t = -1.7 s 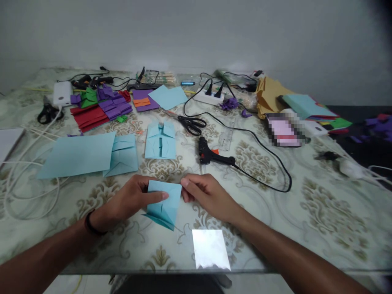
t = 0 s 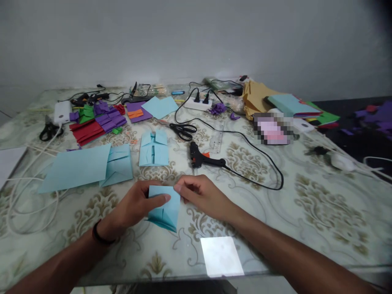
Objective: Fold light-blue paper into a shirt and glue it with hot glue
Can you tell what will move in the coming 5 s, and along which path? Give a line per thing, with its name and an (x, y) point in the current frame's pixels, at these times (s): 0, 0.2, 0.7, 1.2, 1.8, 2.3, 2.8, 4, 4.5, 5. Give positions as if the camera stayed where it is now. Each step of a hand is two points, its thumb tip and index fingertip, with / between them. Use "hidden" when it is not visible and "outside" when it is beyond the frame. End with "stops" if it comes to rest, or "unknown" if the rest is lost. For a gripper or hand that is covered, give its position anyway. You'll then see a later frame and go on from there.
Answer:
light-blue folded paper shirt piece: (164, 207) (163, 204) (163, 205) (165, 204) (162, 202) (165, 207) (166, 207) (165, 195) (171, 202) (171, 201)
left hand: (170, 195)/(157, 203) (169, 194)/(159, 201) (168, 194)/(156, 201) (170, 193)/(160, 202) (166, 192)/(155, 199) (168, 199)/(157, 204) (169, 199)/(163, 205) (167, 189)/(163, 181) (166, 186)/(159, 198) (161, 179)/(155, 192)
right hand: (171, 185)/(180, 199) (172, 183)/(180, 199) (179, 175)/(183, 191) (166, 194)/(176, 195) (178, 178)/(179, 185) (174, 186)/(184, 202) (180, 177)/(178, 184) (171, 190)/(181, 196) stops

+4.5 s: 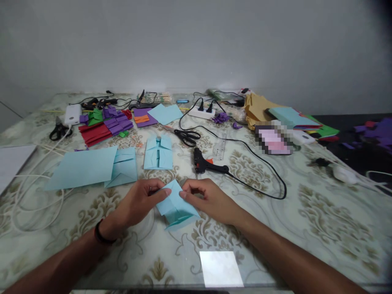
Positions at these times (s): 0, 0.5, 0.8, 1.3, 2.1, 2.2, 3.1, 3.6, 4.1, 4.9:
left hand: (171, 188)/(163, 200) (167, 181)/(159, 195) (172, 192)/(165, 203) (170, 195)/(168, 200) (163, 190)/(161, 197) (159, 184)/(156, 191) (171, 193)/(158, 202) (173, 197)/(168, 181) (172, 202)/(170, 189) (173, 200)/(160, 206)

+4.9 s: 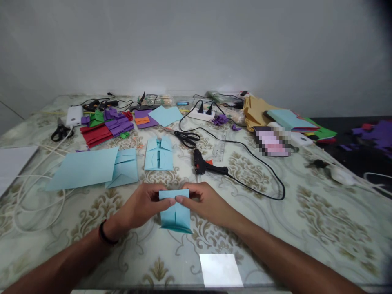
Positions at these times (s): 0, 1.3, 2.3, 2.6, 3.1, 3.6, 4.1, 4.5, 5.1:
light-blue folded paper shirt piece: (175, 211) (174, 223) (170, 211) (168, 205) (172, 200) (172, 197) (177, 178) (173, 171) (165, 186)
right hand: (173, 199)/(185, 205) (173, 206)/(183, 211) (173, 202)/(181, 205) (176, 191)/(189, 205) (175, 194)/(190, 205) (179, 189)/(192, 208) (188, 171)/(192, 185) (182, 187)/(176, 185) (180, 195)/(184, 188)

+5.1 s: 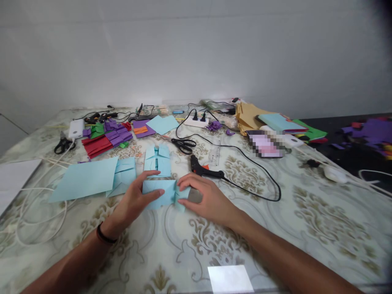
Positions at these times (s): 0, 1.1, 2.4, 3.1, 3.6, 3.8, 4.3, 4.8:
light-blue folded paper shirt piece: (163, 193) (172, 203) (174, 202) (176, 199) (176, 199) (176, 201) (177, 201) (179, 202)
left hand: (163, 188)/(159, 174) (162, 191)/(166, 189) (166, 198)/(166, 202) (163, 197)/(166, 199) (169, 199)/(169, 186) (166, 197)/(167, 189) (168, 200)/(168, 191) (165, 200)/(170, 203)
right hand: (178, 200)/(181, 194) (182, 194)/(179, 192) (180, 194)/(178, 194) (181, 194)/(181, 193) (181, 196)/(179, 193) (179, 197)/(177, 187) (184, 194)/(179, 191) (185, 196)/(181, 189)

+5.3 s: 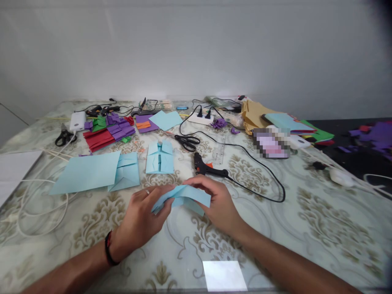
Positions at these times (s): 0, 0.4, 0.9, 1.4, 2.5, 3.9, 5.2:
light-blue folded paper shirt piece: (183, 198) (178, 201) (163, 198) (168, 199) (171, 197) (168, 192) (169, 190)
left hand: (171, 197)/(175, 188) (168, 202)/(175, 198) (165, 184)/(162, 190) (167, 187)/(156, 198) (172, 196)/(169, 174) (171, 194)/(160, 175) (165, 188)/(162, 182)
right hand: (186, 192)/(183, 187) (182, 200)/(175, 187) (184, 207)/(169, 208) (184, 203)/(169, 195) (183, 196)/(183, 198) (177, 198)/(177, 182) (181, 177)/(180, 179)

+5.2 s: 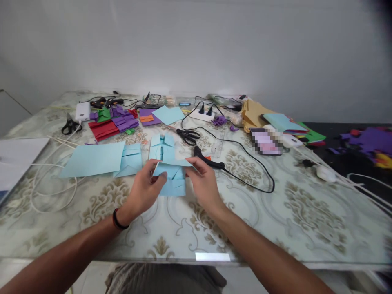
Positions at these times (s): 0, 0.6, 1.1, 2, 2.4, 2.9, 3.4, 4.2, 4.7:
left hand: (168, 173)/(165, 168) (166, 165)/(159, 172) (165, 165)/(154, 176) (166, 166)/(157, 175) (165, 166)/(160, 164) (165, 166)/(158, 167) (158, 166)/(157, 159) unknown
right hand: (183, 164)/(181, 166) (174, 169)/(173, 170) (171, 174)/(170, 172) (169, 174)/(168, 175) (169, 176)/(169, 176) (176, 167)/(175, 174) (181, 168)/(177, 160) (185, 184)/(172, 165) (182, 165)/(179, 157)

